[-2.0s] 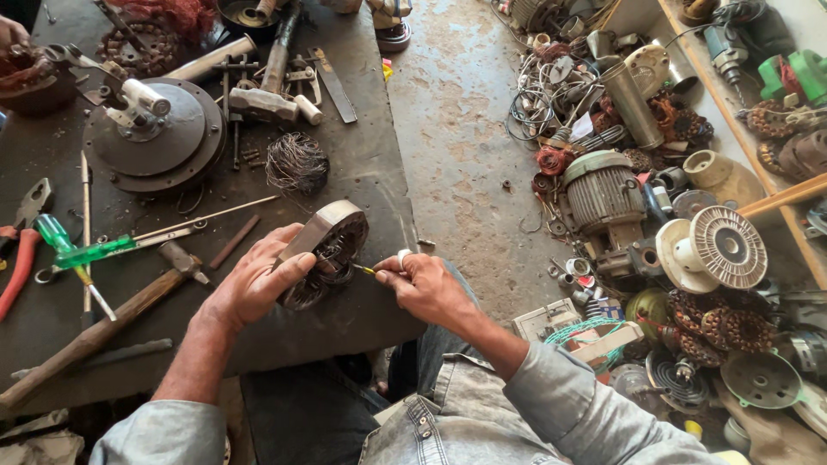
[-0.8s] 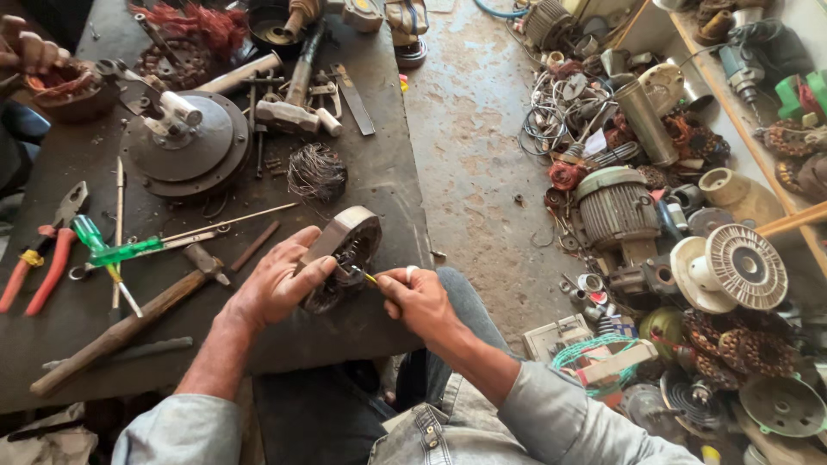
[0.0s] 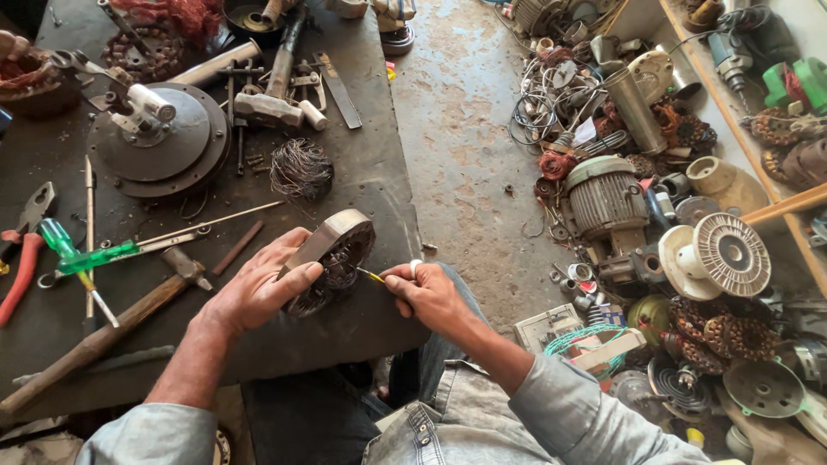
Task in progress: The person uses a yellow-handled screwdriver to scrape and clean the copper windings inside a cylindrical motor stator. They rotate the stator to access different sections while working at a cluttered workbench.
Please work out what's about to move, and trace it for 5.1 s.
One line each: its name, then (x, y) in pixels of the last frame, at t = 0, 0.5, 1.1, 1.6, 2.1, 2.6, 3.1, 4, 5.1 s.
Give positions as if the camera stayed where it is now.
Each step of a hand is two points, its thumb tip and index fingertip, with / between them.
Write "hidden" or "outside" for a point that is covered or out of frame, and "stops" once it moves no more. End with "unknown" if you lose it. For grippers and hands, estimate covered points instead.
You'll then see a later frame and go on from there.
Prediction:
round metal motor stator with windings: (329, 262) (329, 262) (323, 263) (303, 257) (306, 257) (302, 255) (302, 250) (328, 258) (333, 258)
small yellow-handled screwdriver: (376, 276) (363, 277) (402, 237) (332, 226) (328, 225) (328, 232) (326, 218) (395, 275) (366, 277)
left hand: (311, 274)/(311, 247) (311, 272)/(314, 250) (310, 269)/(310, 235) (276, 242)/(303, 247) (293, 246)/(304, 242) (299, 244)/(302, 254) (279, 226)/(306, 230) (318, 265)/(315, 251) (320, 264)/(320, 261)
right hand: (390, 281)/(381, 282) (374, 273)/(363, 279) (386, 263)/(392, 220) (329, 258)/(313, 186) (310, 250)/(321, 196) (311, 246)/(324, 194) (297, 237)/(322, 194) (403, 290)/(399, 272) (372, 276)/(367, 288)

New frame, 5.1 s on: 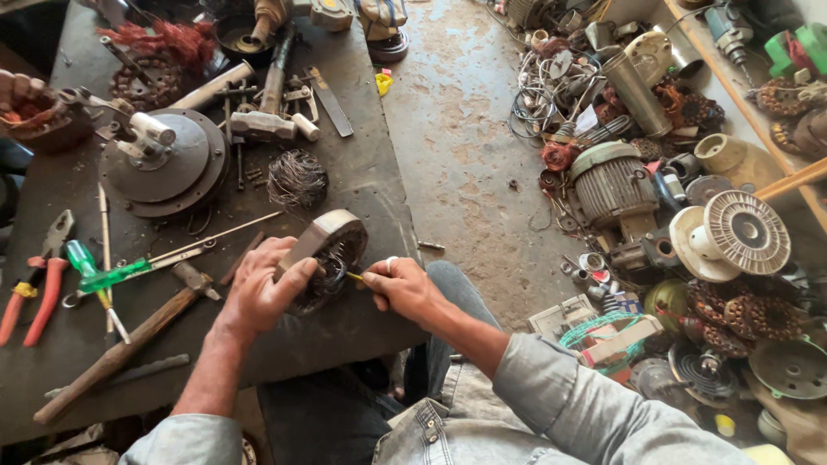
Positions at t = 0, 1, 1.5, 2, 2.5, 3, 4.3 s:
round metal motor stator with windings: (324, 261) (327, 251) (325, 251) (314, 247) (315, 249) (325, 249) (307, 250)
small yellow-handled screwdriver: (362, 279) (380, 269) (380, 267) (373, 260) (375, 263) (362, 265) (330, 226)
left hand: (312, 267)/(313, 265) (317, 253)/(318, 246) (312, 254)/(318, 249) (283, 238)/(310, 252) (288, 238)/(317, 260) (301, 238)/(322, 251) (290, 235)/(315, 239)
right hand: (367, 277)/(363, 290) (385, 278)/(385, 267) (381, 276)/(380, 264) (382, 268)/(378, 260) (380, 269)/(376, 260) (366, 270)/(363, 267) (326, 241)/(317, 185)

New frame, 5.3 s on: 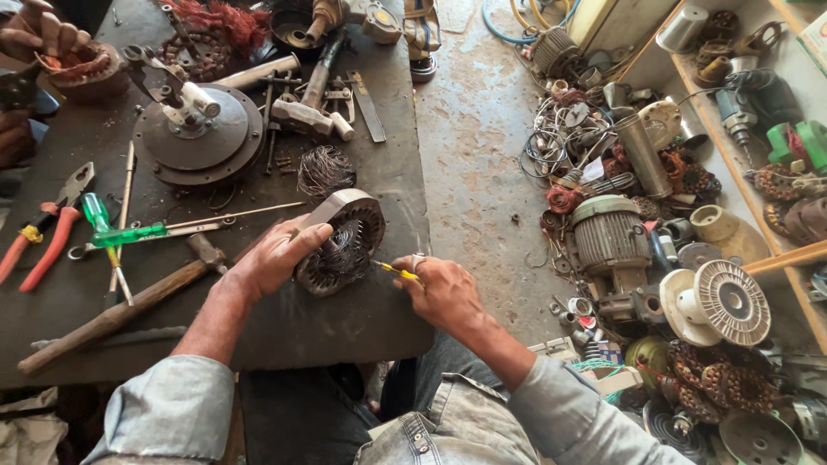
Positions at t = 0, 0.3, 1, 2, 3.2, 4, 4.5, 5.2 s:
small yellow-handled screwdriver: (395, 271) (392, 268) (387, 261) (410, 229) (383, 196) (391, 264) (393, 270) (358, 251)
left hand: (322, 230)/(337, 225) (322, 230)/(337, 226) (306, 219)/(326, 235) (336, 244)/(336, 240) (334, 245)/(329, 225) (319, 255)/(332, 242) (313, 250)/(331, 237) (330, 261)/(340, 246)
right hand: (397, 279)/(396, 265) (394, 277)/(391, 261) (389, 265)/(385, 256) (383, 264)/(414, 211) (359, 226)/(378, 207) (391, 271)/(389, 255) (392, 274)/(386, 258) (362, 254)/(357, 251)

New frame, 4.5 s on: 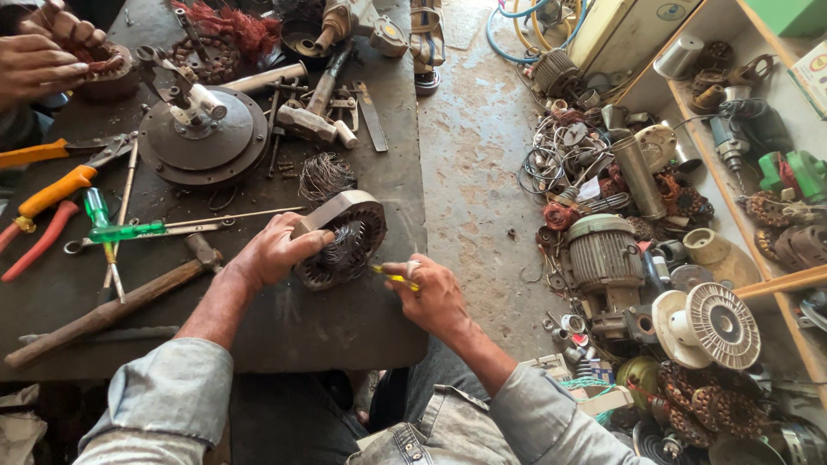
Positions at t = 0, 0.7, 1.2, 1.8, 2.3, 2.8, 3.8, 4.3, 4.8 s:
small yellow-handled screwdriver: (393, 276) (359, 256) (393, 268) (390, 269) (366, 260) (404, 266) (388, 257) (364, 255) (416, 244)
left hand: (313, 253)/(332, 241) (330, 265)/(340, 250) (323, 263)/(341, 252) (320, 257)/(341, 246) (320, 256)/(332, 242) (326, 252)/(336, 238) (312, 238)/(323, 227) (330, 239)/(327, 228) (323, 253)/(337, 230)
right hand: (391, 280)/(385, 265) (363, 259)/(357, 256) (394, 275)/(391, 260) (392, 277)/(387, 265) (373, 264)/(367, 260) (404, 274)/(402, 260) (394, 263)/(387, 254) (368, 255)/(363, 255) (417, 259)/(426, 232)

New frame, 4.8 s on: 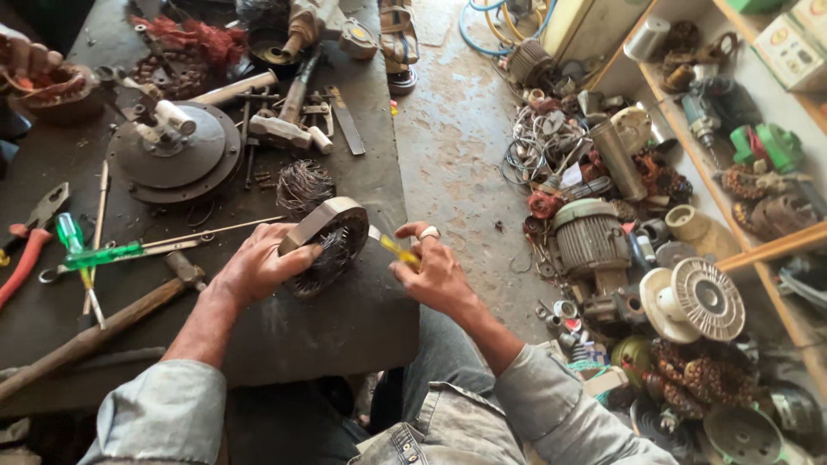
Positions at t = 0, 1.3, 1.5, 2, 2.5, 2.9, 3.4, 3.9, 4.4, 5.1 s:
small yellow-handled screwdriver: (395, 249) (409, 252) (411, 253) (354, 284) (378, 301) (363, 284) (367, 291) (374, 281) (362, 267) (382, 276)
left hand: (304, 267)/(316, 243) (331, 256)/(309, 206) (317, 252)/(306, 205) (312, 248)/(305, 208) (311, 243)/(311, 214) (312, 252)/(304, 204) (332, 275)/(308, 207) (323, 272)/(312, 208) (324, 272)/(314, 210) (330, 263)/(316, 215)
right hand: (398, 264)/(404, 236) (352, 242)/(356, 192) (396, 256)/(403, 227) (352, 291)/(347, 267) (372, 307)/(371, 289) (367, 294)/(362, 282) (372, 289)/(359, 284) (377, 287)/(370, 270) (366, 274)/(355, 261) (385, 280)/(377, 267)

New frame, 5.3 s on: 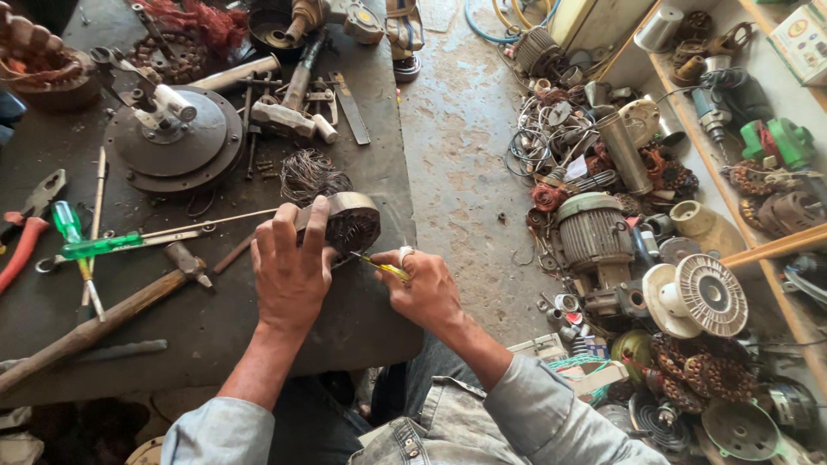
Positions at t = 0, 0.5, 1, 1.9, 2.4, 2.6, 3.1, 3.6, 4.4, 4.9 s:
round metal motor stator with windings: (339, 229) (339, 229) (338, 228) (327, 235) (325, 233) (326, 236) (325, 234) (329, 235) (322, 235) (322, 233)
small yellow-handled screwdriver: (379, 265) (379, 260) (370, 258) (392, 266) (363, 264) (353, 273) (359, 257) (342, 262) (351, 262) (401, 254)
left hand: (328, 251)/(320, 200) (326, 249)/(320, 202) (323, 241)/(320, 202) (335, 221)/(326, 197) (335, 206)/(325, 230) (336, 203)/(324, 244) (340, 202)/(322, 240) (344, 202)/(310, 233) (324, 198)/(304, 222) (324, 197)/(299, 227)
right hand: (379, 272)/(375, 256) (379, 267)/(373, 255) (375, 263)/(364, 254) (400, 278)/(399, 265) (361, 273)/(358, 259) (356, 281)/(354, 265) (368, 259)/(362, 266) (351, 271)/(349, 263) (360, 262)/(351, 265) (384, 275)/(404, 246)

